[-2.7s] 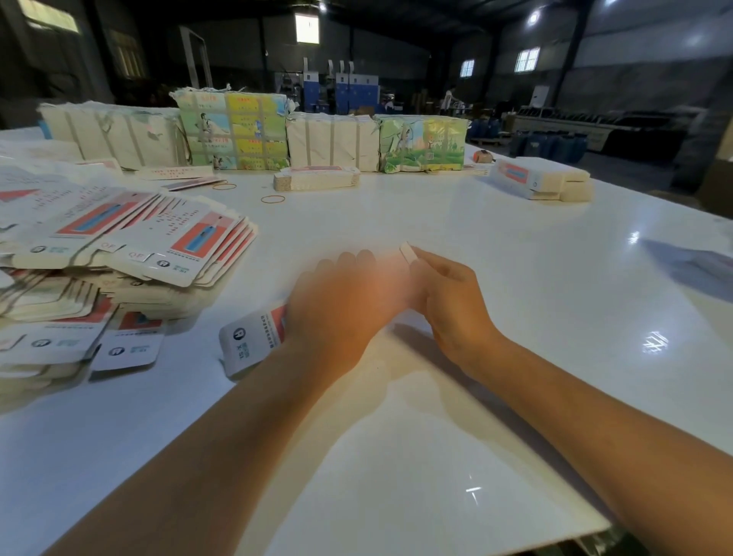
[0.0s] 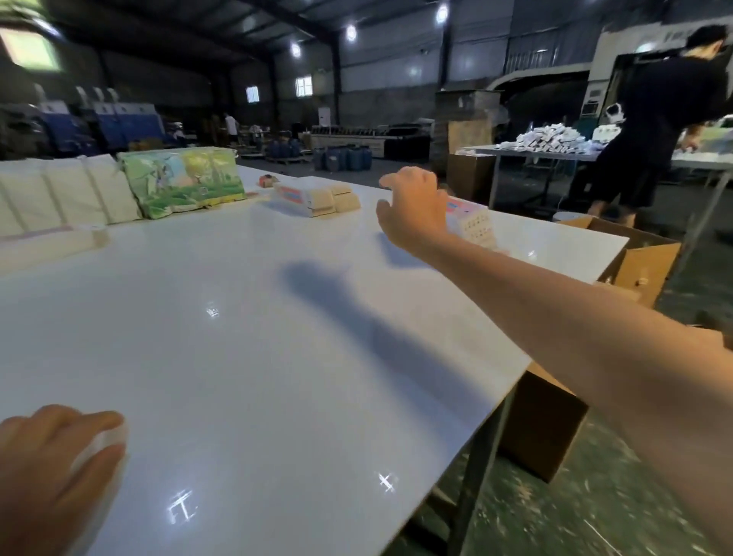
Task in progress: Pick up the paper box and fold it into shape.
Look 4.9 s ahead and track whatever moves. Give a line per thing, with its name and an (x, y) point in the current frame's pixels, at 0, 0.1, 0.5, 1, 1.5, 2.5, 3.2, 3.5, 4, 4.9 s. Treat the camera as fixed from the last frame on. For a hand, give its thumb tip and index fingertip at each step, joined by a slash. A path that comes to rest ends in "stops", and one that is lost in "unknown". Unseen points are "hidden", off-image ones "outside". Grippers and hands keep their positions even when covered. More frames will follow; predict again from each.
white and pink paper box: (467, 221) (397, 276) stops
right hand: (393, 202)/(388, 181) (287, 251)/(276, 250) (140, 404)/(152, 408) (138, 408)/(158, 418) (143, 403)/(155, 410) (169, 362)/(155, 345) (153, 355)/(132, 330) (139, 364)/(153, 301) (150, 370)/(122, 361) (98, 364)/(84, 323)

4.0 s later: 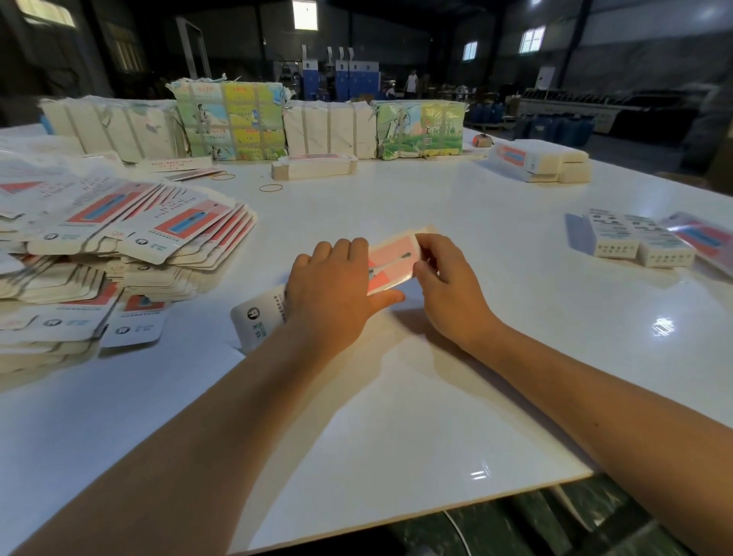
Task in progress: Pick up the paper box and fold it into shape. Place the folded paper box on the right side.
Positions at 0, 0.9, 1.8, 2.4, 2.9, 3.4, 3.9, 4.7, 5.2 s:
white and pink paper box: (338, 284) (327, 272) (329, 266) (322, 273) (311, 279) (362, 233) (698, 173) (694, 236) (694, 236)
left hand: (401, 285)/(361, 242) (386, 271)/(356, 228) (403, 274)/(357, 220) (393, 250)/(353, 225) (389, 277)/(350, 231) (382, 288)/(369, 241) (379, 302)/(396, 293) (385, 291)/(381, 283) (372, 290)/(372, 288)
right hand: (420, 259)/(403, 247) (411, 239)/(404, 210) (419, 246)/(413, 205) (392, 263)/(404, 207) (376, 278)/(396, 208) (406, 276)/(408, 225) (709, 207)/(713, 201) (412, 255)/(399, 251) (396, 276)/(387, 279)

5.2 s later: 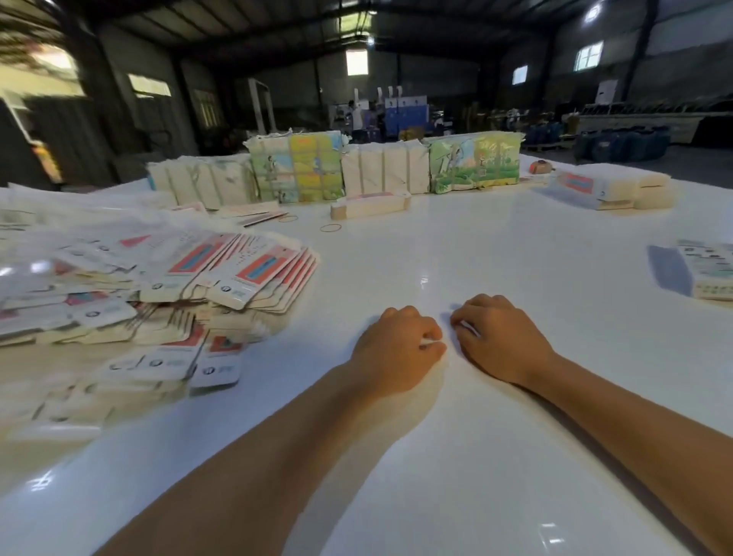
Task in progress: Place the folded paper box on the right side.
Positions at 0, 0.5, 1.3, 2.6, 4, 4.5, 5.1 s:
white and pink paper box: (254, 271) (255, 271) (421, 280) (383, 319) (398, 329) (386, 330) (390, 327)
left hand: (435, 336)/(435, 333) (286, 282)/(255, 288) (390, 288)/(421, 261) (433, 324)/(403, 273) (455, 340)/(420, 289) (453, 331)/(413, 288) (454, 337)/(413, 285)
right hand: (459, 321)/(450, 323) (456, 321)/(455, 332) (464, 323)/(453, 321) (490, 290)/(475, 289) (458, 303)/(451, 287) (469, 285)/(451, 281) (479, 292)/(463, 263)

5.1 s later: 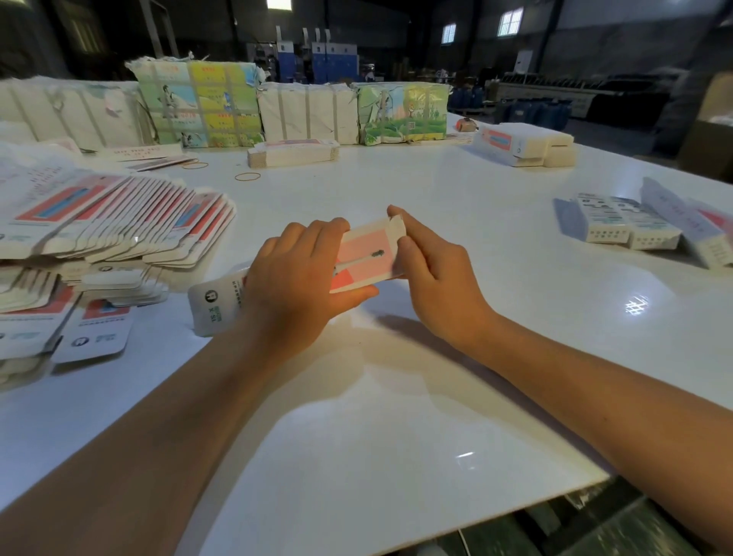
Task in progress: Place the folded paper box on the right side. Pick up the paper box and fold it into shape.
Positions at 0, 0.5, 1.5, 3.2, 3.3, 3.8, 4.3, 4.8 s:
white and pink paper box: (307, 274) (305, 276) (295, 275) (664, 199) (645, 203) stops
white and pink paper box: (57, 207) (57, 207) (57, 207) (57, 207) (57, 207) (57, 207) (57, 207) (21, 220)
left hand: (379, 284)/(335, 230) (379, 276)/(334, 232) (367, 258)/(319, 229) (336, 321)/(347, 296) (354, 308)/(359, 293) (357, 296)/(349, 305) (188, 193)/(185, 182) (64, 242)/(58, 250)
right hand: (404, 234)/(388, 204) (387, 240)/(393, 201) (373, 253)/(365, 225) (642, 229)/(668, 203) (635, 181)/(649, 167) (366, 285)/(362, 289) (370, 279)/(377, 298) (369, 286)/(369, 298)

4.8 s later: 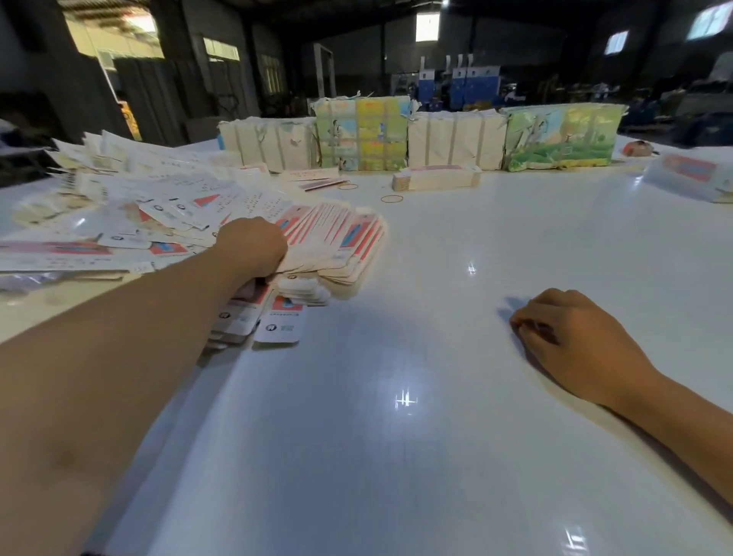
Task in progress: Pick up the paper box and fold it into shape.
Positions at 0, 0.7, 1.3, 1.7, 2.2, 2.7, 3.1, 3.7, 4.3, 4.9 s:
white and pink paper box: (250, 229) (479, 221) (549, 309) (498, 315) (473, 302) (472, 300) (472, 315) (475, 311) stops
left hand: (264, 246)/(259, 251) (422, 222)/(452, 200) (441, 308)/(492, 275) (511, 341)/(497, 249) (510, 316)/(484, 262) (516, 301)/(478, 260) (530, 319)/(496, 268) (531, 315)/(498, 258) (550, 316)/(505, 264) (534, 325)/(496, 264)
right hand: (519, 326)/(517, 338) (534, 320)/(520, 322) (674, 242)/(566, 264) (570, 303)/(549, 290) (577, 287)/(585, 276) (564, 288)/(554, 281) (564, 291)/(587, 246) (567, 282)/(558, 280) (556, 294)/(570, 240) (586, 274)/(571, 236)

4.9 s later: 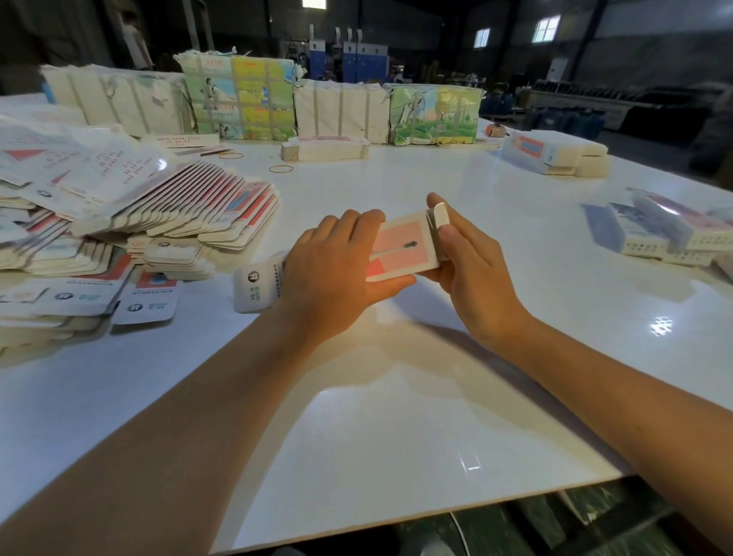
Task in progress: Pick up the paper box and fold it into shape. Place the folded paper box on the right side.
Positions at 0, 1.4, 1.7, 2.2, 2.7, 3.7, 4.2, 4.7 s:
white and pink paper box: (346, 259) (330, 257) (325, 258) (331, 256) (396, 241) outside hidden hidden
left hand: (406, 274)/(372, 221) (398, 258)/(358, 217) (401, 253)/(357, 206) (400, 266)/(357, 219) (410, 270)/(376, 227) (394, 283)/(385, 283) (374, 278)/(375, 276) (164, 158)/(147, 153)
right hand: (442, 224)/(432, 192) (402, 256)/(400, 217) (394, 281)/(404, 204) (392, 260)/(428, 186) (412, 273)/(409, 210) (560, 132)/(551, 120) (387, 271)/(385, 278) (384, 270)/(386, 289)

